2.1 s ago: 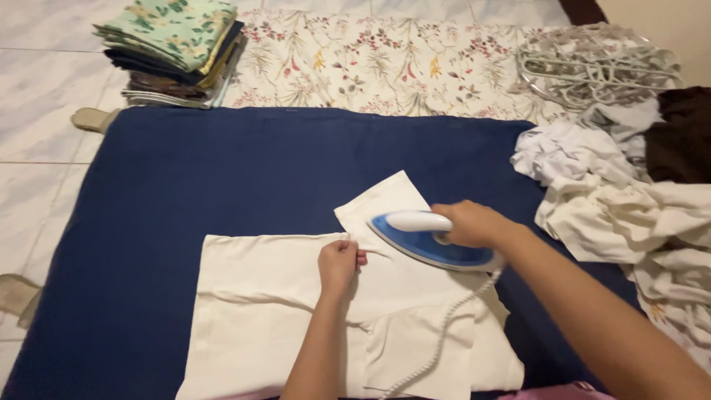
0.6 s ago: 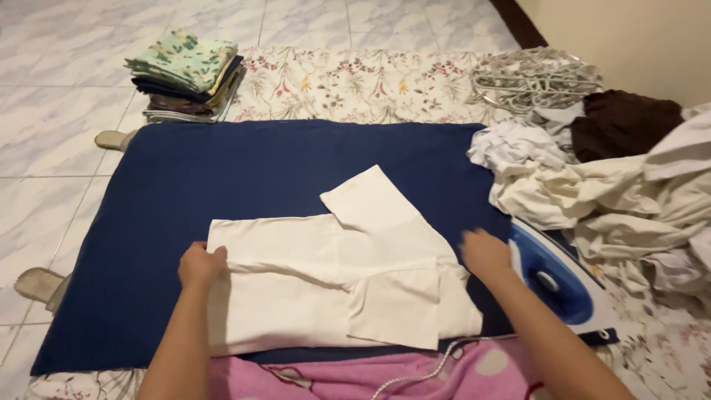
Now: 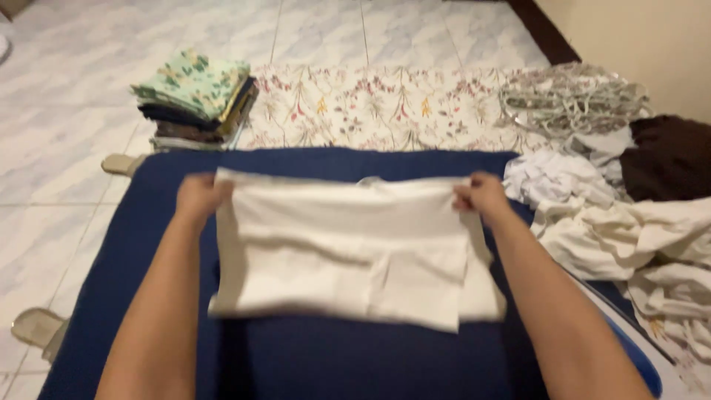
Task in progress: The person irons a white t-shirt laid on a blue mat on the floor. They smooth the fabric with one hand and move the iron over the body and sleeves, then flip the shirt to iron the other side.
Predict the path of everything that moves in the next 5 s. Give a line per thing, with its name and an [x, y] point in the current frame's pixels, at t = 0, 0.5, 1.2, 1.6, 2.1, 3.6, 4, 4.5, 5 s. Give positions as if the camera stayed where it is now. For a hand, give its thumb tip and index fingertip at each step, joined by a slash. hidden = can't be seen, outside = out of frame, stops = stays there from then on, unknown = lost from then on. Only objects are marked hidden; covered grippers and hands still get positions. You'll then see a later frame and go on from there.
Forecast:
white t-shirt: [350, 250] [359, 117] [364, 232] [358, 232] [370, 240] [354, 238] [356, 227] stops
blue and white iron: [633, 356] [633, 356] [633, 356] [633, 356] [633, 356] [626, 355] [540, 355] [488, 362] [469, 370]
left hand: [229, 188]/[224, 191] [197, 139]/[200, 131] [317, 331]/[304, 315] [408, 277]/[401, 279] [397, 352]/[392, 346] [392, 315]/[384, 306] [381, 340]/[364, 309] [380, 331]/[360, 313] [366, 326]/[353, 320]
right hand: [455, 187]/[462, 186] [506, 144]/[507, 138] [465, 289]/[466, 285] [466, 292]/[469, 272] [481, 333]/[477, 324] [572, 346]/[573, 330] [521, 329]/[520, 306] [476, 340]/[468, 321] [462, 344]/[456, 329]

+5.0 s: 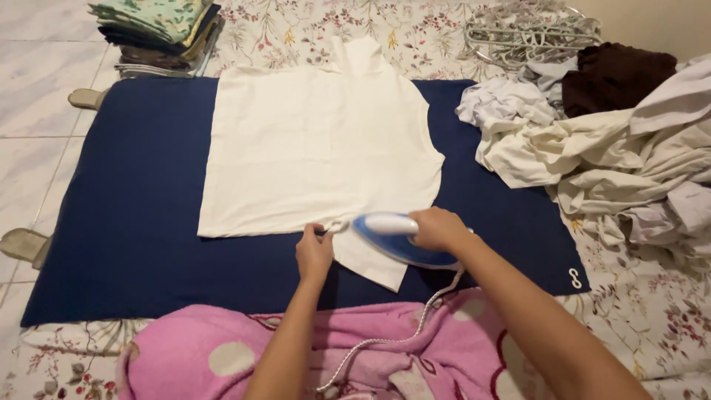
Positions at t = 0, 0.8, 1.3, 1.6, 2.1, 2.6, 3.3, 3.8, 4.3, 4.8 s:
blue and white iron: [407, 238] [392, 250] [400, 260] [402, 271] [410, 261] [429, 242] [402, 198] [332, 154] [302, 153] [279, 165]
left hand: [331, 232]/[320, 229] [325, 249]/[315, 240] [326, 253]/[313, 246] [354, 241]/[362, 265] outside [399, 263]/[408, 259] [257, 218]/[249, 220] [218, 215]/[202, 220] [220, 219]/[206, 225] [226, 223]/[206, 228]
right hand: [412, 238]/[408, 228] [400, 249]/[397, 236] [402, 253]/[399, 240] [402, 260]/[399, 246] [417, 248]/[417, 235] [427, 230]/[439, 218] [411, 218]/[421, 205] [358, 183]/[367, 165] [335, 185]/[342, 168] [323, 194]/[321, 180]

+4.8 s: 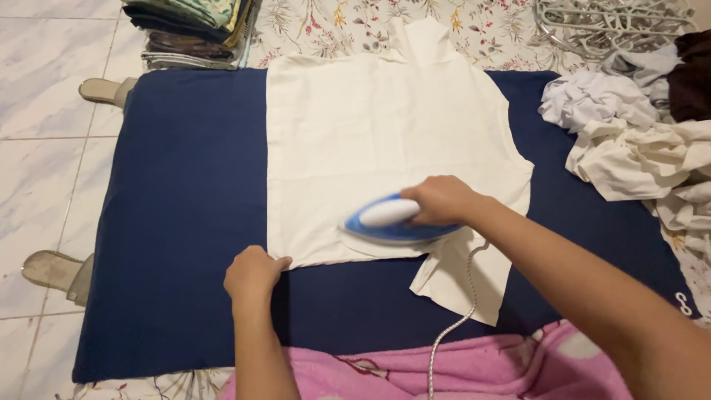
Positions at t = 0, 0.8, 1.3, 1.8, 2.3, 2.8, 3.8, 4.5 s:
blue and white iron: [402, 219] [400, 203] [383, 226] [365, 203] [341, 217] [351, 233] [355, 199] [331, 203]
left hand: [290, 259]/[265, 264] [293, 257]/[269, 257] [291, 256]/[276, 259] [281, 262]/[264, 247] [280, 266]/[261, 247] [279, 270]/[258, 248] [277, 250]/[268, 253] [278, 267]/[268, 265]
right hand: [413, 231]/[406, 211] [398, 215]/[399, 193] [389, 239]/[389, 218] [362, 212]/[368, 189] [351, 225]/[350, 205] [367, 232]/[360, 219] [357, 202]/[357, 183] [336, 207]/[333, 187]

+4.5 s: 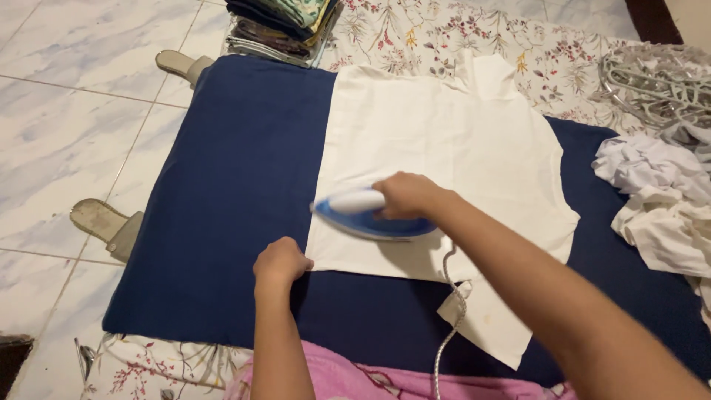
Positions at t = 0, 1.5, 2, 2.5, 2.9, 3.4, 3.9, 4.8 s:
blue and white iron: [373, 213] [504, 243] [497, 241] [537, 246] [563, 259] [474, 212] [413, 197] [533, 238]
left hand: [309, 265]/[298, 261] [314, 229]/[298, 230] [310, 229]/[294, 233] [305, 232]/[289, 236] [304, 231]/[287, 233] [314, 221]/[299, 232] [312, 216]/[305, 228] [305, 219]/[298, 230]
right hand: [378, 219]/[377, 199] [506, 253]/[511, 237] [506, 249]/[507, 236] [538, 246]/[547, 236] [565, 260]/[570, 250] [477, 216]/[484, 204] [422, 200]/[423, 186] [536, 236]/[540, 225]

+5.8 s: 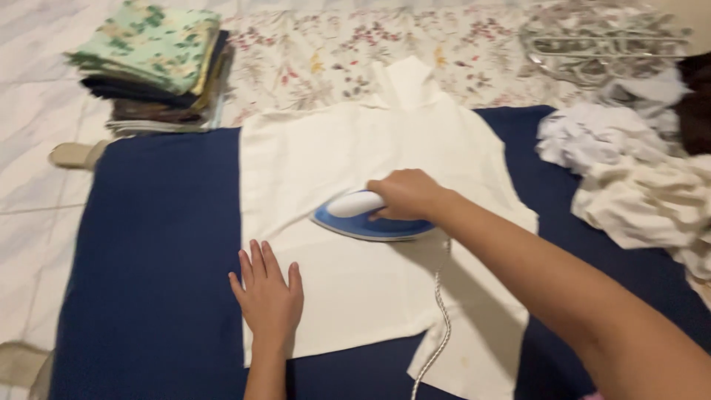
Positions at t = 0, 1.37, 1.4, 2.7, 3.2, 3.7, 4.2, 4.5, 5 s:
blue and white iron: [372, 216] [302, 213] [305, 207] [434, 202] [307, 198] [379, 199] [331, 194] [362, 192] [318, 203]
left hand: [295, 265]/[264, 243] [292, 261]/[242, 249] [292, 261]/[242, 249] [251, 183]/[241, 184] [234, 175]/[233, 181] [255, 296]/[247, 306] [247, 278]/[248, 298] [255, 300]/[247, 322] [256, 311]/[250, 326]
right hand: [373, 222]/[375, 198] [304, 213]/[281, 180] [303, 211]/[282, 177] [425, 206]/[414, 174] [296, 205]/[287, 173] [375, 203]/[362, 172] [327, 199]/[313, 168] [360, 196]/[347, 166] [315, 206]/[299, 175]

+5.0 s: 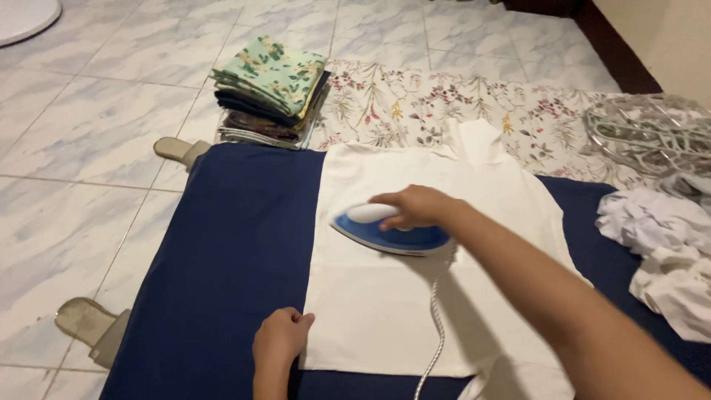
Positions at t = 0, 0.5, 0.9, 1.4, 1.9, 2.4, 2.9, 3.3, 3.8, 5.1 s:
white t-shirt: [439, 263] [439, 263] [439, 263] [439, 263] [432, 274] [441, 304] [422, 318] [437, 315] [442, 325] [422, 312]
blue and white iron: [390, 229] [403, 235] [427, 247] outside outside outside outside outside outside [530, 305]
left hand: [311, 316]/[301, 329] [311, 316]/[303, 327] [305, 315]/[294, 323] [320, 355]/[311, 315] [301, 358]/[312, 331] outside/[283, 389] outside outside/[437, 390] outside [463, 314]/[451, 287]
right hand: [384, 232]/[373, 201] [396, 239]/[384, 210] [420, 249]/[411, 221] [664, 396]/[685, 377] [571, 396]/[553, 371] outside outside outside outside [524, 304]/[518, 263]

